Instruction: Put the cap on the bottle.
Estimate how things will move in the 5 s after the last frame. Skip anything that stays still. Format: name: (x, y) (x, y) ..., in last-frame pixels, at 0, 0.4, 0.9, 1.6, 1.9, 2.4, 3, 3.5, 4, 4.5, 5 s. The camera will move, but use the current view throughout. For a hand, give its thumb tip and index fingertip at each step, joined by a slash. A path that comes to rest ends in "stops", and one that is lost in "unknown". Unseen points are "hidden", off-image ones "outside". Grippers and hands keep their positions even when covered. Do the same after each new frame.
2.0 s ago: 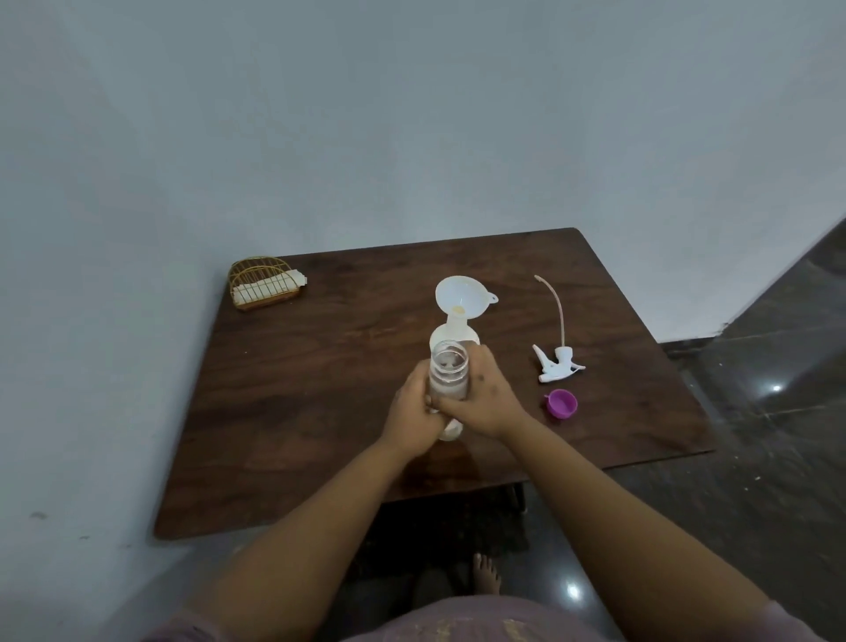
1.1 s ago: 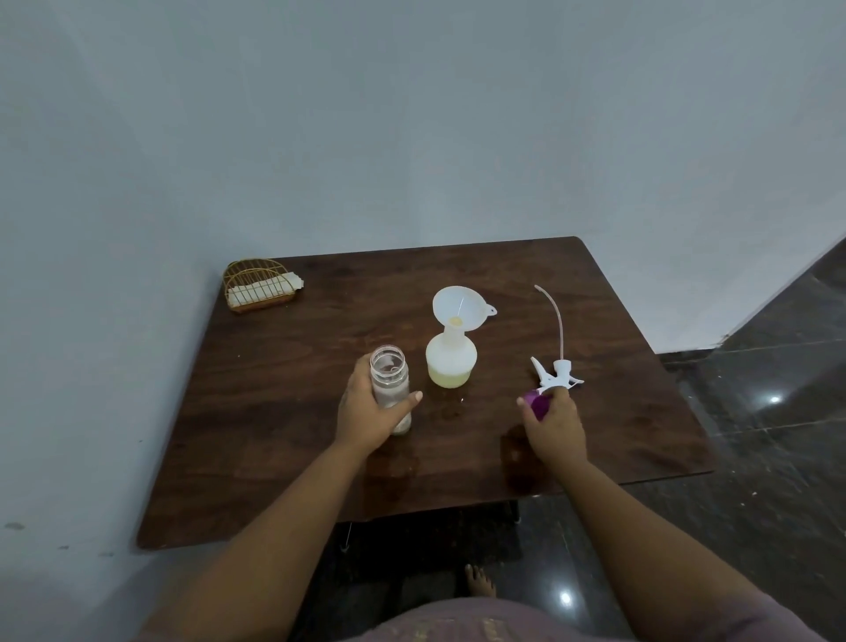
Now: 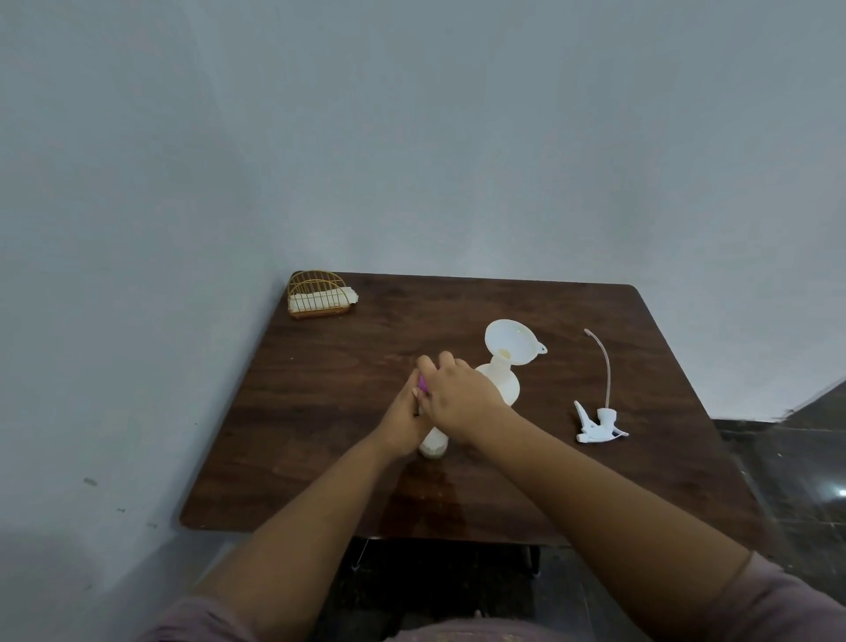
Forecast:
clear plastic bottle: (434, 437) (432, 436) (432, 437) (432, 438) (432, 435) (430, 439) (435, 444) (437, 419) (417, 300) (389, 263) (384, 271)
purple bottle cap: (423, 384) (430, 376) (433, 379) (430, 376) (429, 374) (415, 388) (423, 371) (428, 359) (415, 247) (384, 222) (379, 234)
left hand: (444, 408)/(443, 381) (460, 409)/(449, 367) (450, 399)/(446, 375) (453, 403)/(447, 383) (450, 400)/(446, 385) (443, 415)/(438, 397) (446, 409)/(442, 396) (460, 405)/(444, 369) (427, 285)/(410, 271) (395, 249)/(381, 232) (390, 260)/(376, 243)
right hand: (415, 381)/(419, 360) (423, 393)/(422, 369) (419, 394)/(457, 399) (425, 397)/(419, 366) (416, 370)/(447, 373) (400, 389)/(416, 377) (422, 388)/(425, 371) (420, 362)/(430, 345) (410, 265)/(407, 237) (387, 233)/(378, 211) (384, 246)/(373, 222)

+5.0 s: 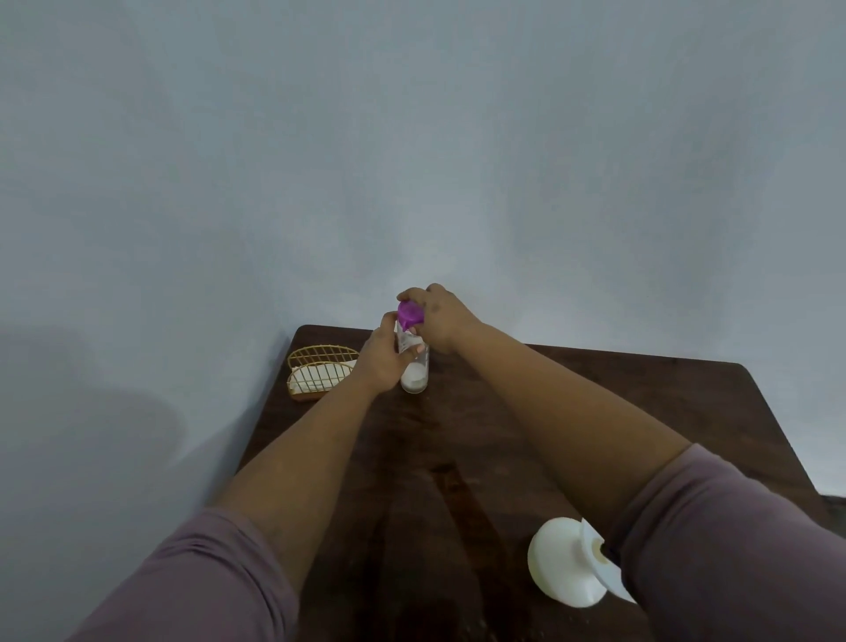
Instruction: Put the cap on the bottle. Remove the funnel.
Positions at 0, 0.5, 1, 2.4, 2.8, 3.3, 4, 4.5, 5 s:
white funnel: (600, 561) (600, 561) (600, 561) (617, 544) (639, 529) (626, 531) (616, 531) (645, 512) (581, 452)
left hand: (422, 346)/(404, 317) (426, 352)/(400, 314) (488, 455)/(497, 431) (605, 566)/(582, 525) (603, 564)/(583, 520) (605, 563)/(583, 519) (602, 564)/(578, 518) (628, 588)/(572, 499) (542, 436)/(539, 442)
right hand: (415, 331)/(402, 294) (419, 340)/(403, 281) (522, 406)/(525, 362) (644, 512)/(634, 498) (661, 506)/(654, 495) (652, 505)/(646, 488) (646, 511)/(636, 490) (679, 498)/(665, 483) (612, 441)/(597, 431)

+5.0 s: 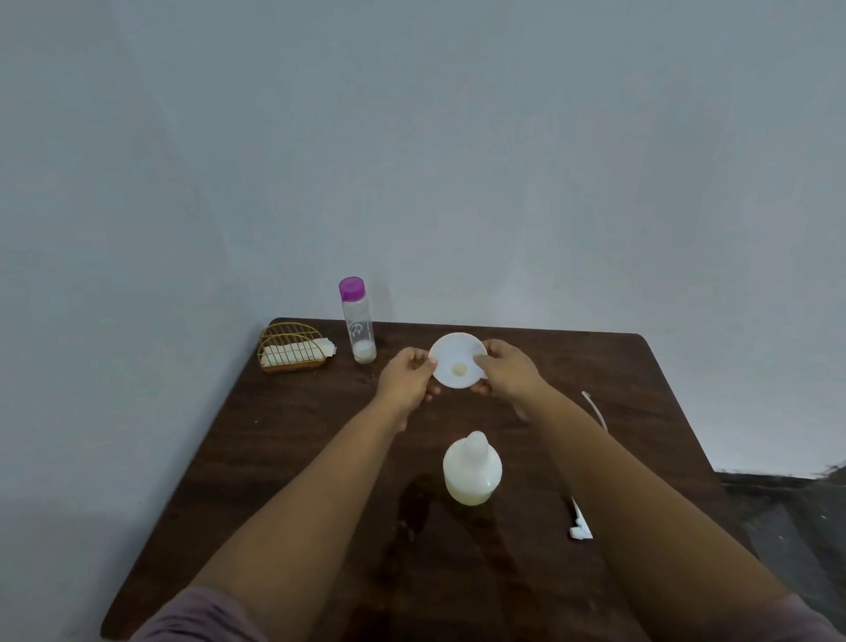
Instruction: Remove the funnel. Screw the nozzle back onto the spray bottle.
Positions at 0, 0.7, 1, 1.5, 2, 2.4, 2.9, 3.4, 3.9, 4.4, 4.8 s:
white funnel: (457, 360) (443, 318) (439, 332) (441, 347) stops
white spray nozzle with tube: (580, 527) (580, 527) (580, 527) (580, 527) (580, 527) (580, 527) (567, 551) (556, 544) (642, 503) (640, 507) (640, 492)
left hand: (431, 352)/(433, 360) (432, 306)/(431, 319) (442, 341)/(430, 317) (435, 359)/(430, 334) (440, 380)/(436, 368) (453, 432)/(451, 432) (465, 484)/(438, 442) (472, 476)/(451, 432) (484, 455)/(466, 421) (479, 444)/(478, 424) (488, 447)/(480, 423)
right hand: (480, 352)/(474, 350) (459, 308)/(457, 319) (453, 327)/(454, 322) (447, 345)/(450, 334) (475, 362)/(481, 341) (548, 504)/(576, 463) (568, 572)/(577, 537) (547, 535)/(576, 519) (651, 512)/(652, 504) (645, 505)/(656, 509) (641, 480)/(650, 473)

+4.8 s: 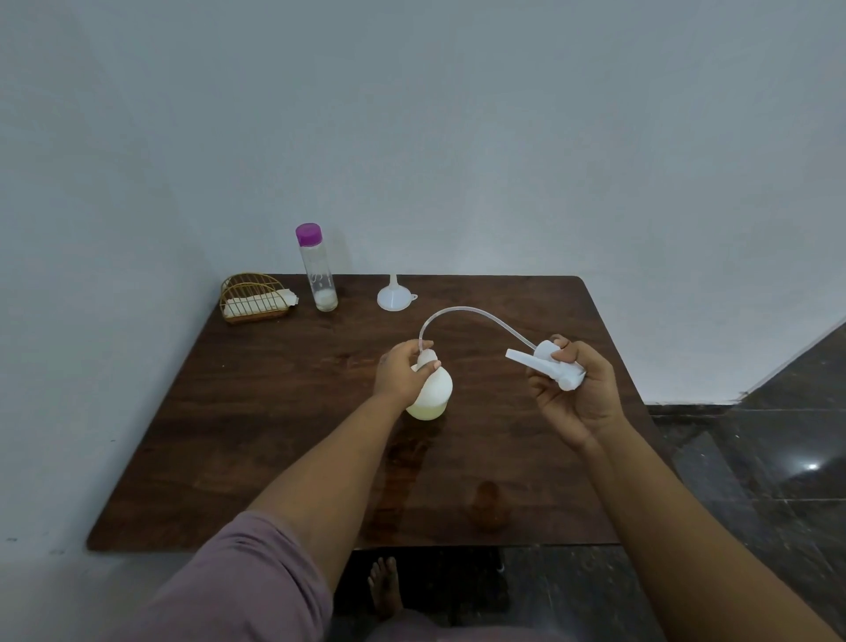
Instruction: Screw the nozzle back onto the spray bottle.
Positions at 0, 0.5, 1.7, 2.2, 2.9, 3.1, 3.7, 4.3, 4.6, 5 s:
translucent spray bottle: (430, 389) (430, 390) (431, 403) (433, 400) (434, 404) (436, 405) (437, 408) (434, 410) stops
white spray nozzle with tube: (550, 365) (548, 367) (413, 377) (419, 365) (436, 359) (417, 372) (431, 339) (442, 350) stops
left hand: (437, 361)/(430, 343) (436, 359)/(428, 345) (431, 373)/(427, 353) (434, 371)/(430, 358) (428, 374)/(428, 355) (431, 378)/(431, 364) (436, 383)/(432, 365) stops
right hand: (548, 352)/(554, 345) (548, 356)/(552, 349) (427, 348)/(426, 356) (424, 371)/(419, 355) (439, 340)/(420, 319) (420, 365)/(421, 363) (396, 364)/(437, 367) (420, 366)/(442, 368) (430, 363)/(433, 368) (420, 365)/(431, 365)

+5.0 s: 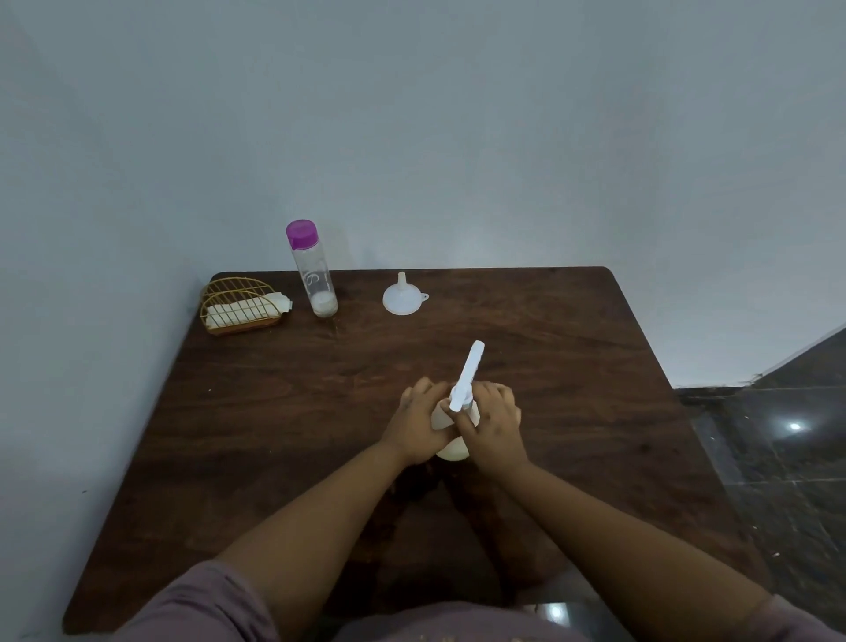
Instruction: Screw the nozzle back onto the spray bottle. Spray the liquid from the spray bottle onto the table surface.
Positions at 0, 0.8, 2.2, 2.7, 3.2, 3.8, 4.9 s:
translucent spray bottle: (452, 437) (519, 528) outside outside outside outside (541, 449)
white spray nozzle with tube: (465, 379) (480, 418) (538, 525) (548, 530) (588, 539) (598, 561) (556, 375)
left hand: (467, 423)/(462, 394) (544, 546)/(513, 478) outside/(579, 598) outside/(585, 609) outside/(597, 605) outside/(618, 623) (578, 488)/(533, 419)
right hand: (448, 401)/(458, 396) (449, 436)/(468, 430) (501, 549)/(528, 539) (517, 555)/(545, 530) (536, 548)/(573, 561) (543, 564)/(586, 582) (528, 428)/(540, 403)

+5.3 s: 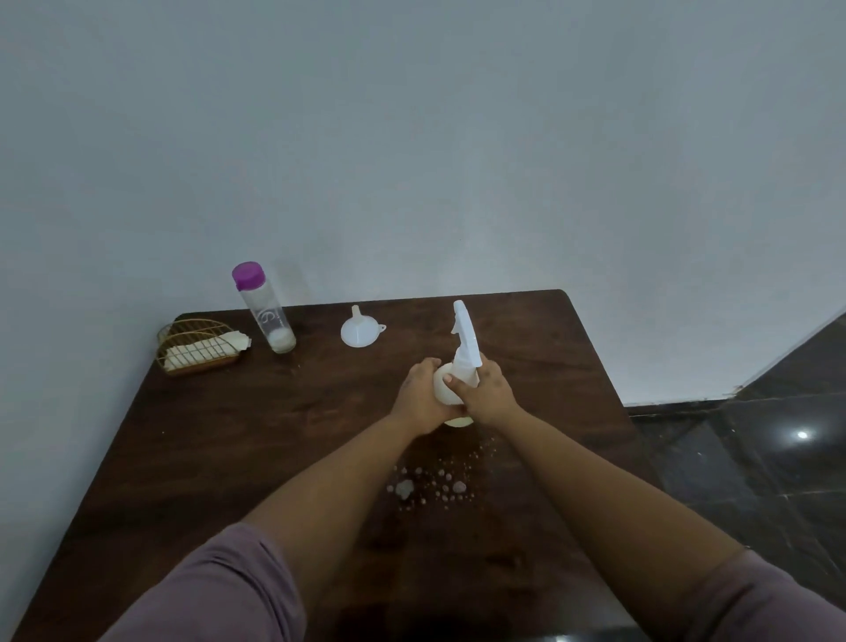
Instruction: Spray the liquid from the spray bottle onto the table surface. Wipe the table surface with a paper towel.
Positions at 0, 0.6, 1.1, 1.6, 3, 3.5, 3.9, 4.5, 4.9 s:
translucent spray bottle: (453, 392) (435, 312) stops
white spray nozzle with tube: (465, 336) (436, 262) stops
folded paper towel: hidden hidden hidden hidden (226, 339) (202, 327) (193, 320) (319, 421) (463, 478)
left hand: (473, 408)/(441, 364) (434, 308)/(420, 285) (412, 326)/(399, 305) (274, 410)/(251, 387) (232, 455)/(206, 408) (230, 453)/(202, 405) (235, 407)/(210, 403) (321, 417)/(325, 412) (395, 487)/(393, 483)
right hand: (446, 373)/(467, 353) (422, 290)/(436, 281) (429, 321)/(452, 310) (294, 386)/(301, 372) (235, 340)/(239, 341) (212, 314)/(210, 311) (180, 294)/(203, 295) (320, 413)/(335, 409) (484, 475)/(466, 469)

